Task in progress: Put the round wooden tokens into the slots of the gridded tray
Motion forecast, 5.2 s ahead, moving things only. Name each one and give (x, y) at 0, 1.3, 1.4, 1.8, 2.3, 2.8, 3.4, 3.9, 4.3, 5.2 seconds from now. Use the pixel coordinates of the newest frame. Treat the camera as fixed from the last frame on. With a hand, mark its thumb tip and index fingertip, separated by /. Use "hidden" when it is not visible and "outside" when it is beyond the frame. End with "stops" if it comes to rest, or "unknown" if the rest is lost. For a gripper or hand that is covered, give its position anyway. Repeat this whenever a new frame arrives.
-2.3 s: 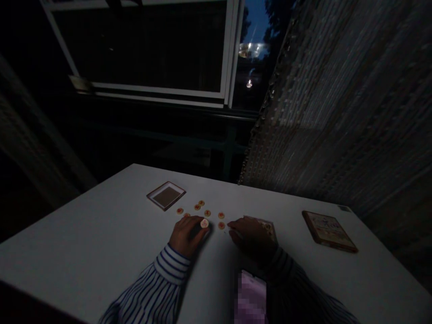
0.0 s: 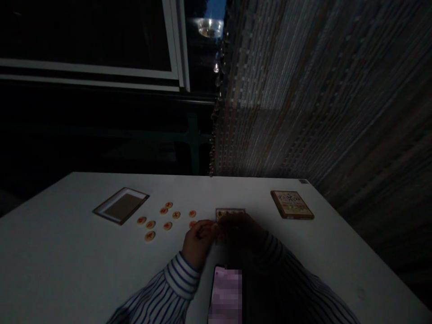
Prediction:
round wooden token with red character: (216, 228) (217, 228) (217, 227) (226, 222) (236, 217) hidden hidden hidden hidden hidden

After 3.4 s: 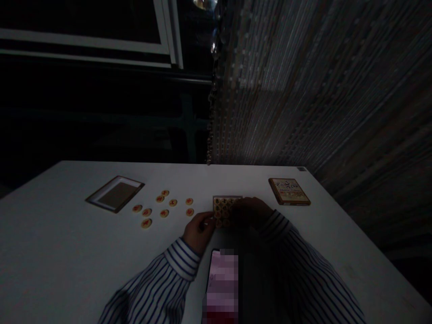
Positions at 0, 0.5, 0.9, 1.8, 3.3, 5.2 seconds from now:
right hand: (234, 216)/(237, 214) (235, 216)/(237, 214) (234, 219)/(236, 214) (235, 219)/(236, 214) (234, 224)/(241, 221) (245, 214)/(239, 206)

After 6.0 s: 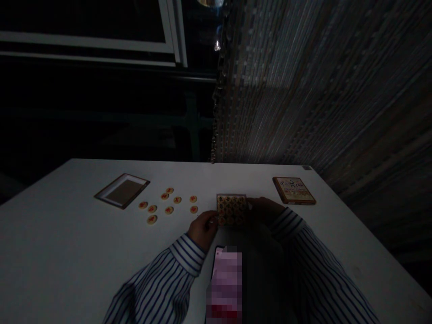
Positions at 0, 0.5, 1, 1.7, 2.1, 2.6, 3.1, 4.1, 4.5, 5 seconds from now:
round wooden token with red character: (169, 210) (169, 210) (169, 210) hidden hidden (171, 209) (171, 208) (176, 205) (179, 206) (186, 208)
left hand: (215, 221)/(219, 214) (216, 221)/(218, 213) (212, 219)/(214, 212) (178, 208)/(178, 201) (171, 210)/(172, 203) (171, 212)/(172, 205) (170, 211)/(172, 205) (177, 211)/(176, 199) (182, 211)/(179, 200) (188, 212)/(183, 202)
right hand: (248, 215)/(242, 205) (250, 213)/(245, 206) (252, 205)/(248, 198) (233, 203)/(229, 201) (202, 209)/(200, 207) (195, 216)/(191, 213) (194, 219)/(190, 215) (198, 213)/(195, 212) (208, 207)/(204, 203) (221, 204)/(219, 200)

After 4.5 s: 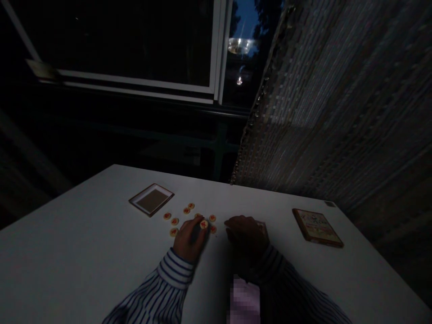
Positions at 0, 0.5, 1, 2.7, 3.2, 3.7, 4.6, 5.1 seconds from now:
round wooden token with red character: (204, 224) (209, 227) (216, 228) (244, 233) stops
left hand: (205, 229)/(204, 217) (211, 231)/(206, 220) (217, 233)/(213, 220) (245, 241)/(242, 227) (242, 238)/(240, 230) (241, 235)/(239, 232) (240, 235)/(239, 233) (237, 233)/(239, 231)
right hand: (230, 229)/(226, 225) (243, 229)/(239, 224) (248, 230)/(245, 226) unknown

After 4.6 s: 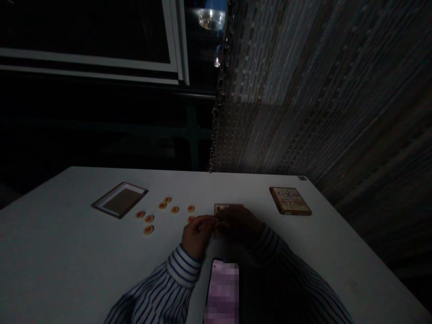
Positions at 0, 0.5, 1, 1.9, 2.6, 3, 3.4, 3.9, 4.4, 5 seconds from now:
round wooden token with red character: (217, 221) (217, 221) (226, 217) hidden hidden hidden hidden hidden hidden hidden
left hand: (215, 221)/(215, 219) (213, 219)/(215, 217) (211, 219)/(213, 218) (212, 223)/(213, 220) (216, 228)/(216, 221) (218, 231)/(218, 220) (219, 238)/(219, 220) stops
right hand: (217, 227)/(217, 224) (218, 224)/(220, 225) (226, 223)/(226, 216) (245, 220)/(243, 215) (246, 224)/(245, 220) stops

